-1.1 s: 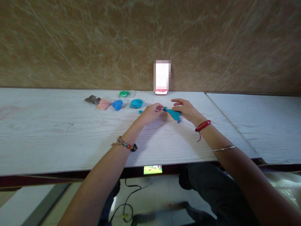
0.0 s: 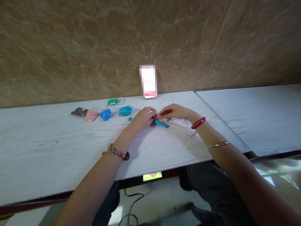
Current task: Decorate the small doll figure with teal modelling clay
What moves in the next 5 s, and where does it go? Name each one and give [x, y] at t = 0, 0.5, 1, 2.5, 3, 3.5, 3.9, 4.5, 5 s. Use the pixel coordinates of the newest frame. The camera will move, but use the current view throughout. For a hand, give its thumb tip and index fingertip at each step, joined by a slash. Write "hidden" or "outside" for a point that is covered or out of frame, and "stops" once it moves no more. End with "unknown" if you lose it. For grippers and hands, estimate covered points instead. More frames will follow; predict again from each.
small doll figure with teal clay dress: [162, 122] [161, 121] [165, 116] [156, 118] [156, 118] [156, 118] [156, 118] [166, 117] [158, 121]
small strip of teal clay: hidden hidden [167, 104] [152, 124] [151, 126] [151, 126] hidden hidden hidden
left hand: [153, 118]/[157, 117] [155, 117]/[158, 115] [154, 108]/[157, 106] [150, 127]/[149, 127] [148, 127]/[149, 124] [151, 125]/[148, 128] [149, 120]/[151, 116] [158, 119]/[165, 116] [152, 118]/[155, 119]
right hand: [164, 118]/[158, 117] [169, 117]/[165, 118] [167, 106]/[164, 105] [152, 126]/[151, 125] [151, 127]/[151, 128] [151, 128]/[150, 128] [171, 106]/[169, 108] [171, 112]/[169, 113] [170, 113]/[168, 113]

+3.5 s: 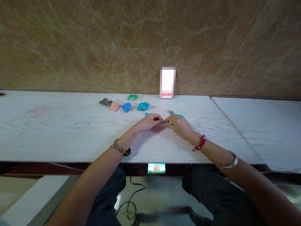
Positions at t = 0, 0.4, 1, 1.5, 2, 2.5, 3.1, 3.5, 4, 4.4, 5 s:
small doll figure with teal clay dress: [176, 115] [176, 115] [182, 116] [173, 118] [166, 120] stops
small strip of teal clay: [165, 122] hidden hidden hidden hidden hidden hidden hidden hidden hidden [176, 115]
left hand: [165, 122]/[162, 124] [163, 117]/[165, 114] [171, 118]/[178, 116] [166, 116]/[168, 117] [157, 112]/[163, 109] [157, 113]/[159, 113] [156, 114]/[158, 115] [155, 114]/[158, 115] [155, 114]/[157, 114] stops
right hand: [164, 124]/[164, 124] [185, 107]/[183, 109] [183, 113]/[181, 113] [183, 114]/[181, 114] [178, 115]/[174, 116] [176, 117]/[175, 118] [176, 118]/[174, 114] [175, 121]/[173, 114] [176, 119]/[173, 113] [174, 120]/[171, 115] [177, 120]/[174, 112]

